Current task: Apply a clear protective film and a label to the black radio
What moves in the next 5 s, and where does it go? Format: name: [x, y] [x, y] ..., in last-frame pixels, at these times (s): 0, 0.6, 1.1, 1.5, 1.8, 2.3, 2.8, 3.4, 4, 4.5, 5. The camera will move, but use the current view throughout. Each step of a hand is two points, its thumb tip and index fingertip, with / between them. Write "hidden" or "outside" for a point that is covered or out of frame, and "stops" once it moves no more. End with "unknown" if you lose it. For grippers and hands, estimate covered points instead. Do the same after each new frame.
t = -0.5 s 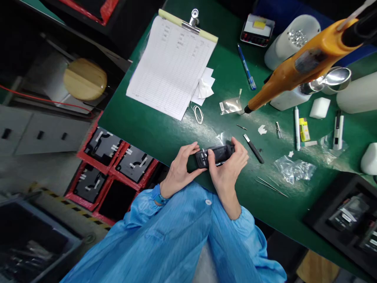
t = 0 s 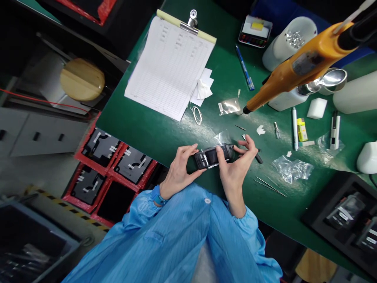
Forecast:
black handheld radio: [213, 156] [214, 157] [213, 157] [213, 156] [213, 156] [211, 156] [216, 159] [224, 161] [223, 162] [225, 160] [234, 155]
white and black utility knife: [335, 131] [335, 131] [335, 131] [335, 131] [335, 131] [335, 131] [335, 131] [335, 131] [335, 127] [335, 146] [233, 182]
left hand: [204, 166]/[197, 142] [203, 165]/[198, 144] [203, 165]/[199, 144] [204, 166]/[199, 145] [205, 166]/[199, 144] [203, 165]/[200, 147] [214, 178]/[208, 155] [217, 180]/[218, 155] [220, 160]/[237, 126] [222, 155]/[229, 134] [214, 150]/[216, 145]
right hand: [219, 147]/[244, 135] [225, 145]/[243, 135] [217, 153]/[246, 142] [220, 151]/[247, 141] [207, 154]/[229, 140] [225, 143]/[251, 134] [219, 151]/[235, 139] [243, 154]/[249, 145] [336, 133]/[341, 130] [320, 148]/[323, 150] [227, 179]/[225, 173]

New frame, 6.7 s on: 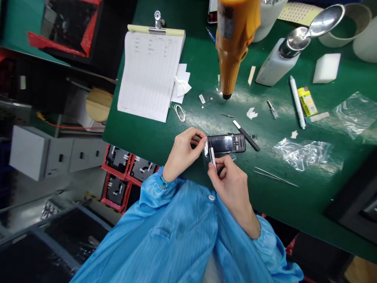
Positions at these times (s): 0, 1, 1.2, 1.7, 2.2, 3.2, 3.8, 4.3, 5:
white and black utility knife: [213, 159] [210, 157] [210, 158] [210, 160] [211, 161] [212, 168] [213, 177] [214, 190] [325, 264]
left hand: [206, 138]/[206, 141] [206, 138]/[206, 141] [206, 138]/[205, 141] [205, 138]/[206, 141] [206, 138]/[206, 140] [205, 139]/[206, 143] [205, 143]/[205, 146] [206, 153]/[205, 157] [307, 153]/[307, 159]
right hand: [212, 164]/[213, 167] [211, 163]/[212, 167] [211, 162]/[212, 166] [211, 164]/[212, 168] [212, 165]/[213, 168] [212, 170]/[213, 172] [212, 177]/[214, 179] [214, 187]/[215, 190] [312, 236]/[309, 234]

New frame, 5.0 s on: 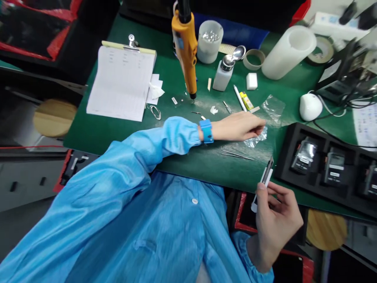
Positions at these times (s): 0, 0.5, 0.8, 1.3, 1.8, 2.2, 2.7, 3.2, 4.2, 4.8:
black handheld radio: [198, 134] [198, 134] [198, 134] [195, 139] [195, 146] [189, 144] [200, 147] [201, 144] stops
white and black utility knife: [263, 185] [268, 184] [241, 169] [215, 145] [226, 152] [218, 156] [209, 162] [201, 154] stops
left hand: [252, 132]/[254, 137] [235, 138]/[258, 117] [188, 120]/[187, 109] [177, 139]/[181, 129] [179, 141]/[204, 129] [181, 149]/[184, 125] [190, 160]/[185, 137] [190, 139]/[189, 143] stops
right hand: [260, 179]/[262, 185] [265, 181]/[267, 184] [240, 166]/[239, 170] [213, 140]/[215, 145] [223, 147]/[227, 151] [213, 151]/[218, 157] [207, 156]/[209, 162] [199, 155]/[201, 161] stops

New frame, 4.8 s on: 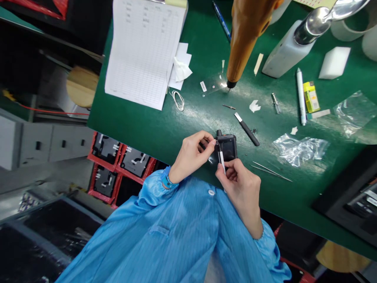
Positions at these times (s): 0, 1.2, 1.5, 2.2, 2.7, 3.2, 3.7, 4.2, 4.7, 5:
black handheld radio: [227, 149] [226, 149] [227, 149] [227, 151] [227, 153] [227, 155] [227, 158] stops
white and black utility knife: [221, 162] [223, 162] [223, 162] [224, 167] [225, 172] [226, 176] [227, 182] [231, 188] [263, 182] [294, 174]
left hand: [214, 141]/[213, 144] [214, 141]/[213, 145] [214, 141]/[213, 146] [214, 142]/[214, 147] [215, 144]/[214, 149] [215, 146]/[214, 151] [217, 149]/[215, 155] [216, 153]/[216, 158] [250, 176]/[246, 179] [246, 168]/[245, 167]
right hand: [221, 163]/[223, 171] [223, 163]/[224, 170] [223, 164]/[224, 172] [224, 170]/[226, 178] [226, 173]/[227, 182] [226, 178]/[227, 185] [228, 183]/[229, 190] [231, 189]/[231, 192] [246, 180]/[246, 180] [270, 165]/[271, 170]

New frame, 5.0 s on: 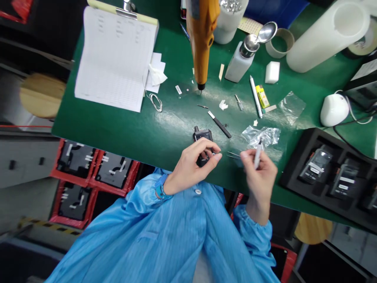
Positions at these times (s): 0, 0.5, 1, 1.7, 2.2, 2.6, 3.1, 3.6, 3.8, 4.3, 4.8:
black handheld radio: [203, 145] [204, 146] [206, 149] [198, 141] [199, 140] [200, 139] stops
white and black utility knife: [258, 155] [280, 145] [253, 160] [217, 146] [210, 149] [200, 156] [198, 159] stops
left hand: [220, 154]/[219, 154] [187, 146]/[215, 126] [194, 147]/[218, 140] [204, 150]/[192, 125] [191, 135]/[189, 137] stops
right hand: [240, 150]/[242, 156] [266, 138]/[269, 147] [246, 156]/[243, 163] [214, 142]/[209, 143] [208, 149]/[208, 145] [199, 152]/[199, 154] [196, 153]/[197, 156] stops

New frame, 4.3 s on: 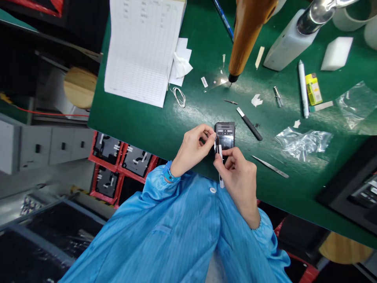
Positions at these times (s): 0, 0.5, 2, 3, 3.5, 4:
white and black utility knife: [220, 161] [220, 162] [221, 172] [220, 183] [230, 188] [252, 178]
left hand: [215, 135]/[213, 137] [215, 134]/[213, 137] [214, 138]/[214, 141] [215, 144]/[213, 146] [214, 148]/[212, 152] [237, 173]/[234, 176]
right hand: [218, 156]/[219, 158] [218, 156]/[220, 160] [218, 167]/[220, 170] [218, 177]/[220, 180] [229, 181]/[231, 183] [231, 176]/[236, 177]

